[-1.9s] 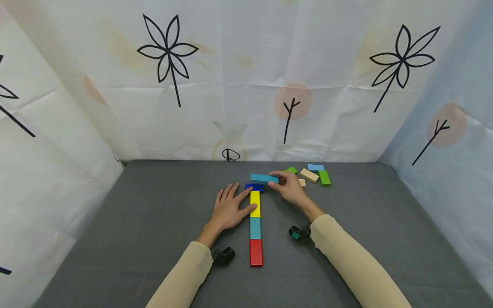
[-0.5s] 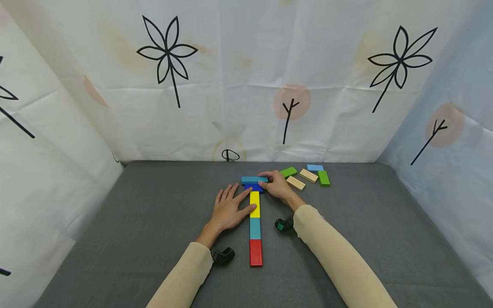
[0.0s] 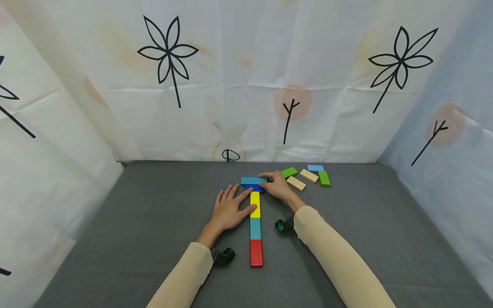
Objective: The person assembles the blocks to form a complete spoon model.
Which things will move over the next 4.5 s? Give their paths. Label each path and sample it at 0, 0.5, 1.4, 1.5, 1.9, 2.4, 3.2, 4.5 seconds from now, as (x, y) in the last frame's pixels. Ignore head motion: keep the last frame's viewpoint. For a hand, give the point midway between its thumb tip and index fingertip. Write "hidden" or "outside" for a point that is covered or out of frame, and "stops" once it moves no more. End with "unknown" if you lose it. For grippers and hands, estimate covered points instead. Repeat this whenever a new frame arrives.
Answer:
plain wooden block: (296, 183) (296, 183) (296, 183) (296, 183) (292, 184) (292, 185) (269, 173) (242, 169)
right hand: (258, 180) (260, 179) (286, 176) (292, 177) (292, 183) (292, 186) (267, 174) (240, 170)

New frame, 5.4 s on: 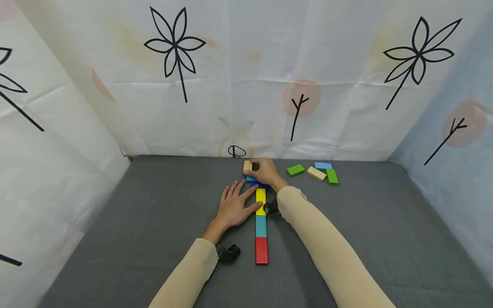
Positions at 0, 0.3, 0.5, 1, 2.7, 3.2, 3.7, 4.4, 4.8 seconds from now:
right hand: (246, 166) (246, 166) (246, 166) (246, 167) (291, 165) (315, 170) (318, 174) (319, 177) (315, 179)

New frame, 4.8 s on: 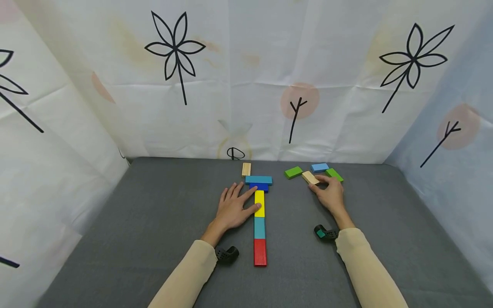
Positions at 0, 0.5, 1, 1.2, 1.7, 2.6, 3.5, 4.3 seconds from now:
plain wooden block: (310, 178) (306, 180) (305, 180) (304, 181) (307, 183) (280, 169) (271, 169) (271, 169)
right hand: (313, 181) (308, 183) (306, 180) (305, 180) (306, 183) (279, 170) (271, 169) (272, 169)

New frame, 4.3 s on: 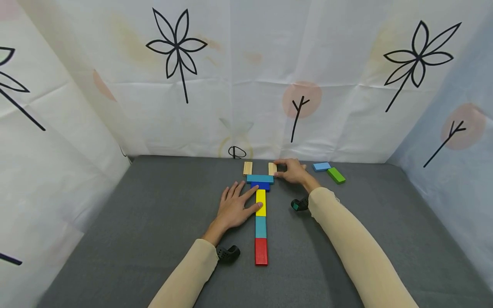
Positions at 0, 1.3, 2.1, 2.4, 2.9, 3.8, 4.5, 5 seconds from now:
green block: hidden (296, 173) (275, 166) (265, 167) (261, 169) stops
right hand: (273, 168) (295, 173) (275, 168) (264, 168) (260, 169) stops

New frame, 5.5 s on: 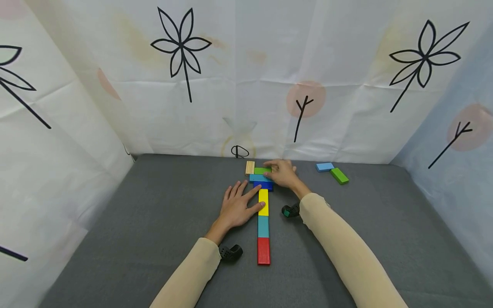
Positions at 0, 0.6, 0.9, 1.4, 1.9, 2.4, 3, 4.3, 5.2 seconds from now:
green block: (340, 175) (340, 175) (340, 175) (340, 175) (339, 175) (339, 175) (298, 169) (263, 163) (262, 164)
right hand: (263, 169) (294, 167) (316, 169) (341, 173) (340, 175) (340, 175) (298, 168) (262, 162) (262, 163)

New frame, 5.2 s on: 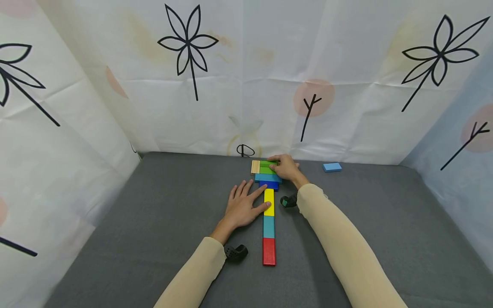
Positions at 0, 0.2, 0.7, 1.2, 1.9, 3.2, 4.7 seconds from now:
light blue block: (332, 167) (332, 167) (332, 167) (332, 167) (332, 167) (332, 168) (269, 157)
right hand: (268, 162) (268, 162) (268, 162) (268, 163) (276, 161) (331, 168) (269, 157)

